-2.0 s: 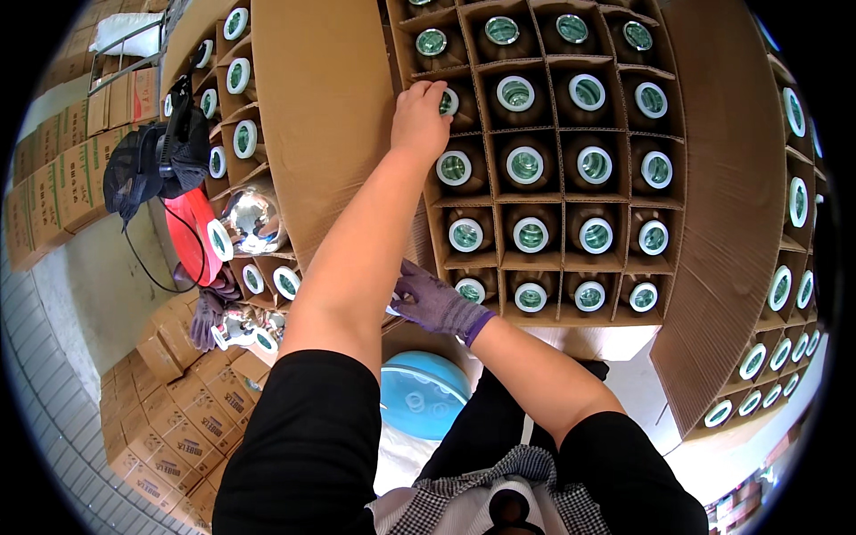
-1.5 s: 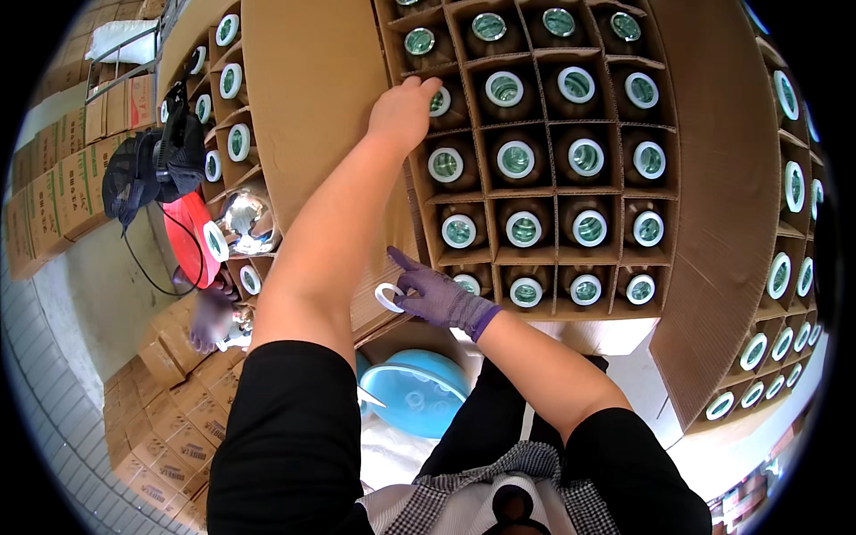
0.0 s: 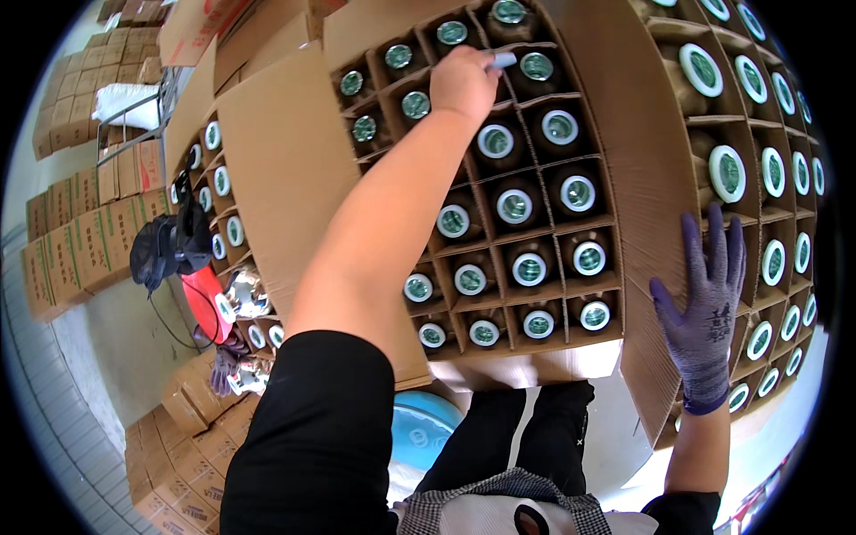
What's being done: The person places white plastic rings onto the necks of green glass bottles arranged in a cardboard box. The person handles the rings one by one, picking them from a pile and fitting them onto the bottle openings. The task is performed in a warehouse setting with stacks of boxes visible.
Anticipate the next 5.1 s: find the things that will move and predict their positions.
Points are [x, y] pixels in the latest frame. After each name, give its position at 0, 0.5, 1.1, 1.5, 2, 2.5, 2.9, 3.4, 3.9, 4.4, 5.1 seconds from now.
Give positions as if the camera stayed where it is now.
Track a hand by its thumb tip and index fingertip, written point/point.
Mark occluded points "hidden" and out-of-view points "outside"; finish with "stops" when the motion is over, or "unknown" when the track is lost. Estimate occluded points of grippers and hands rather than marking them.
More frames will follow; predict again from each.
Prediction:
white plastic ring: [502, 60] [533, 70] [528, 67] [530, 69] [540, 66] [533, 68] stops
bunch of white plastic rings: hidden hidden hidden hidden hidden hidden hidden hidden [433, 440] [457, 368] [557, 326]
left hand: [498, 72]/[493, 61] [519, 88]/[524, 80] [508, 56]/[508, 50] [509, 56]/[513, 44] [532, 79]/[536, 51] [556, 394]/[559, 369] [449, 419]/[419, 412] [429, 401]/[416, 400] [428, 439]/[431, 430] [471, 378]/[443, 352] [521, 329]/[540, 280]
right hand: [670, 277]/[691, 214] [660, 285]/[678, 224] [660, 285]/[677, 228] [659, 286]/[675, 230] [663, 282]/[678, 226] [670, 259]/[682, 207] [693, 231]/[704, 176] [678, 248]/[689, 193] [463, 439]/[455, 397] [441, 389]/[455, 335] [559, 319]/[566, 274]

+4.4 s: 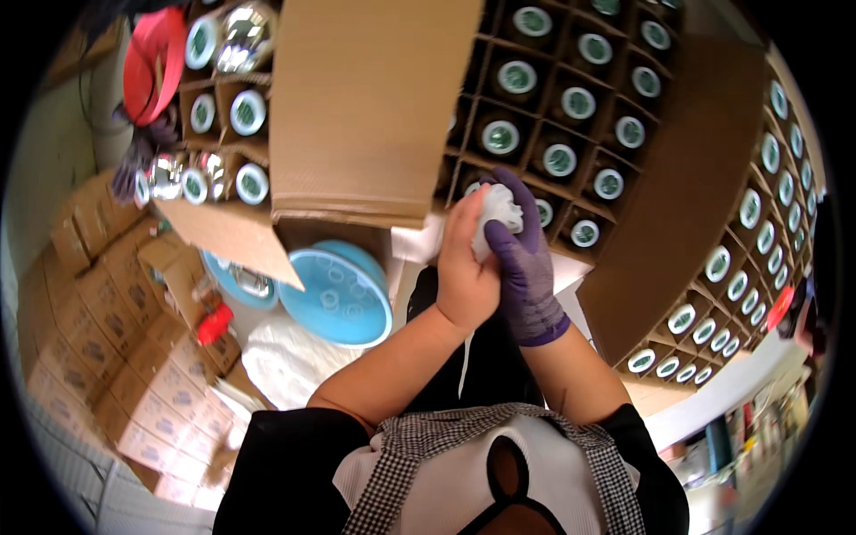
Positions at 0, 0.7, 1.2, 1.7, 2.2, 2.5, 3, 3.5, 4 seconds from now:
bunch of white plastic rings: [496, 217] [649, 218] [662, 222] [686, 231] [688, 238] [685, 233] [687, 236] [683, 236] [667, 216]
white plastic ring: hidden hidden [672, 131] outside outside outside outside outside outside
left hand: [500, 235]/[486, 193] [648, 202]/[659, 174] [611, 89]/[629, 103] outside outside outside outside outside [630, 126]/[636, 109]
right hand: [485, 234]/[502, 181] [651, 214]/[652, 183] [677, 212]/[666, 186] [694, 229]/[689, 198] [694, 231]/[685, 206] [691, 226]/[684, 202] [690, 235]/[685, 202] [683, 237]/[682, 203] [667, 210]/[665, 185]

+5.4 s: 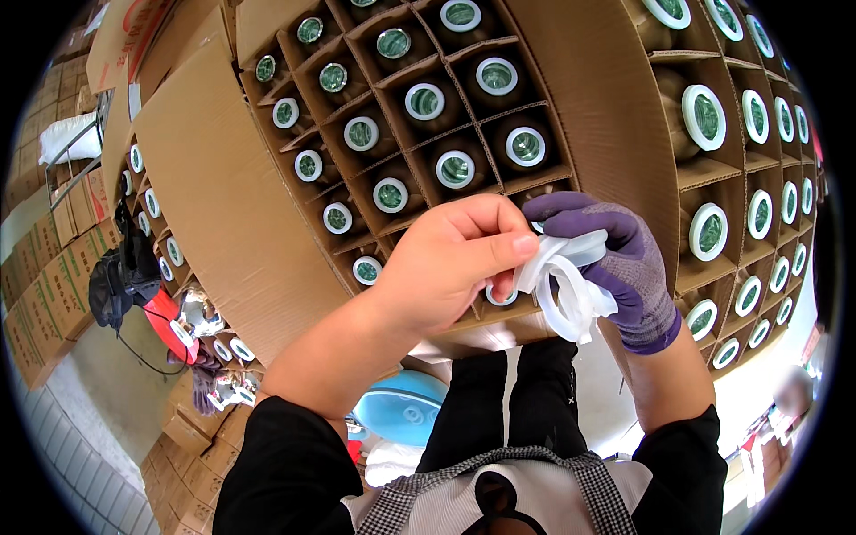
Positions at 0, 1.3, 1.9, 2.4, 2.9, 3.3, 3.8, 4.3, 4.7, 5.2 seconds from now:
bunch of white plastic rings: [564, 278] [572, 275] [580, 266] [575, 254] [565, 260] [566, 261] [582, 248] [589, 248] [586, 252] [584, 253]
white plastic ring: hidden hidden [557, 264] [497, 111] [391, 44] stops
white plastic ring: hidden hidden hidden hidden hidden hidden [604, 177] outside outside outside
left hand: [526, 238]/[523, 252] [336, 79]/[331, 58] [531, 233]/[525, 222] [470, 108]/[468, 108] [377, 44]/[369, 46] [383, 47]/[384, 32] [501, 163]/[509, 132] outside outside outside
right hand: [577, 268]/[556, 221] [578, 273]/[565, 216] [580, 249]/[556, 188] [584, 251]/[568, 206] [575, 264]/[556, 218] [576, 262]/[558, 217] [588, 228]/[569, 180] [587, 224]/[567, 186] [591, 232]/[567, 195] [586, 235]/[560, 196]

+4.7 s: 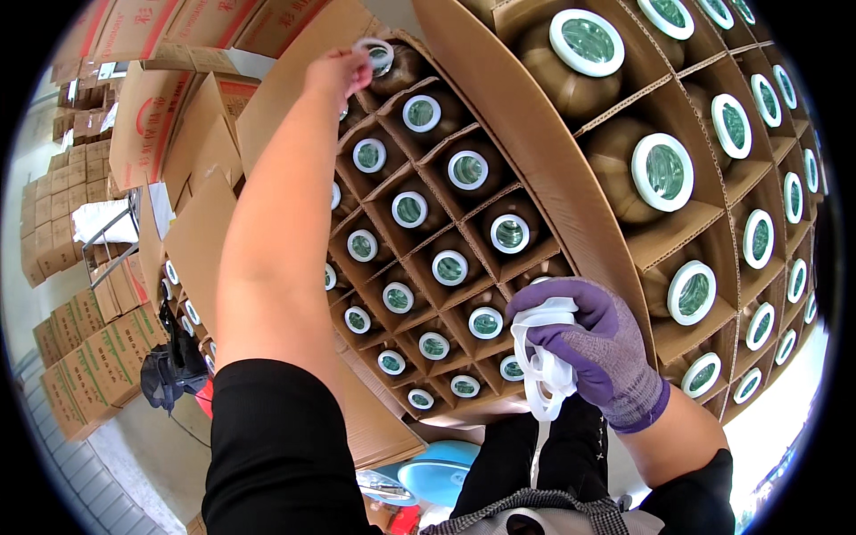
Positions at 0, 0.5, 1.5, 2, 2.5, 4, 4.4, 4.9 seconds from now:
bunch of white plastic rings: [543, 354] [541, 356] [540, 349] [534, 363] [536, 358] [527, 361] stops
white plastic ring: hidden hidden hidden hidden [499, 330] [336, 105] [339, 97] [339, 94]
left hand: [365, 49]/[362, 52] [377, 64]/[362, 52] [531, 372]/[517, 351] [519, 325]/[508, 329] [461, 280]/[483, 315] [337, 118]/[331, 108] [345, 105]/[334, 89] [339, 103]/[338, 81]
right hand: [544, 337]/[523, 301] [540, 341]/[517, 304] [536, 320]/[523, 284] [512, 351]/[509, 305] [519, 363]/[516, 312] [517, 343]/[522, 327] stops

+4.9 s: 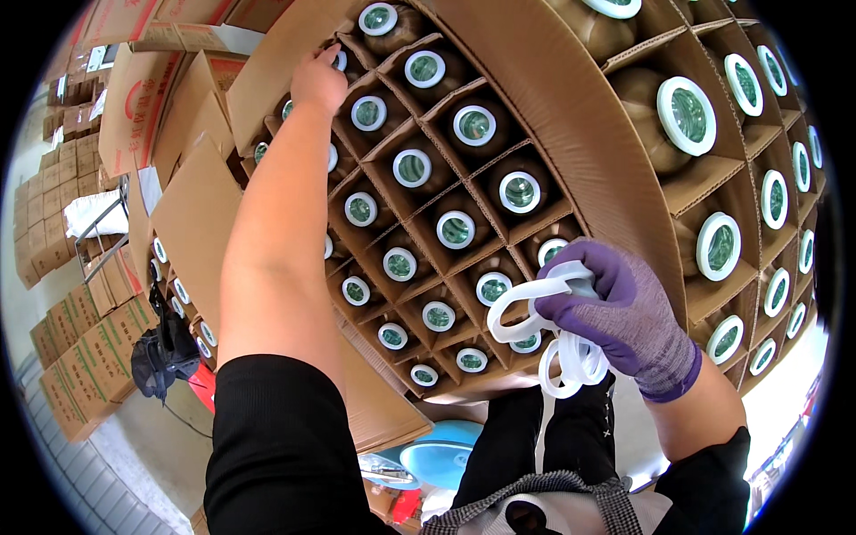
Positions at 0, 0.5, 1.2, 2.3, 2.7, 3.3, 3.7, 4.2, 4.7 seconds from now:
bunch of white plastic rings: [554, 325] [556, 307] [577, 318] [571, 324] [570, 324] [559, 317] [561, 335] stops
white plastic ring: hidden [526, 280] [291, 109] stops
white plastic ring: hidden hidden hidden hidden hidden [550, 288] [285, 126] [264, 143] [262, 147]
left hand: [335, 68]/[334, 47] [458, 208]/[474, 197] [291, 119]/[290, 114] [288, 113]/[282, 98] [305, 111]/[291, 95] [528, 295]/[527, 277] [285, 134]/[291, 131] [262, 145]/[264, 141] [260, 159]/[246, 157]
right hand: [540, 304]/[543, 286] [542, 288]/[546, 265] [552, 297]/[560, 265] [545, 300]/[552, 273] [545, 298]/[553, 271] [529, 313]/[533, 240] [530, 314]/[527, 267] [536, 318]/[532, 272] [540, 322]/[531, 271]

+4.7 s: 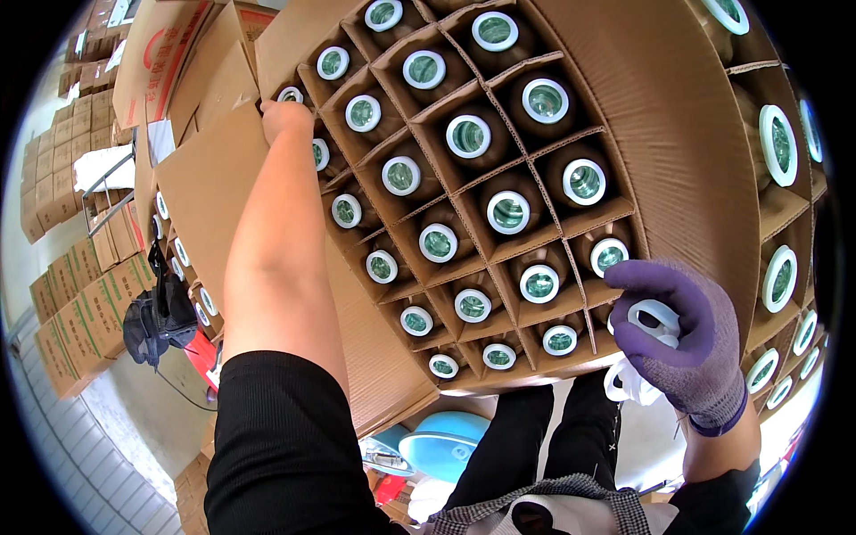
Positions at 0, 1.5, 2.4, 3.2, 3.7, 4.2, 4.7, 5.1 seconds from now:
bunch of white plastic rings: [642, 345] [645, 348] [645, 349] [642, 353] [642, 353] [648, 356] [665, 353] [660, 354]
left hand: [287, 111]/[270, 108] [291, 116]/[283, 93] [279, 106]/[285, 99] [282, 105]/[290, 96] [291, 106]/[282, 89] [289, 112]/[284, 90] [312, 88]/[290, 81] [326, 107]/[284, 97]
right hand: [617, 334]/[615, 274] [626, 326]/[621, 271] [628, 328]/[621, 275] [626, 330]/[618, 282] [628, 331]/[619, 282] [636, 329]/[626, 279] [664, 312]/[651, 256] [655, 316]/[646, 258]

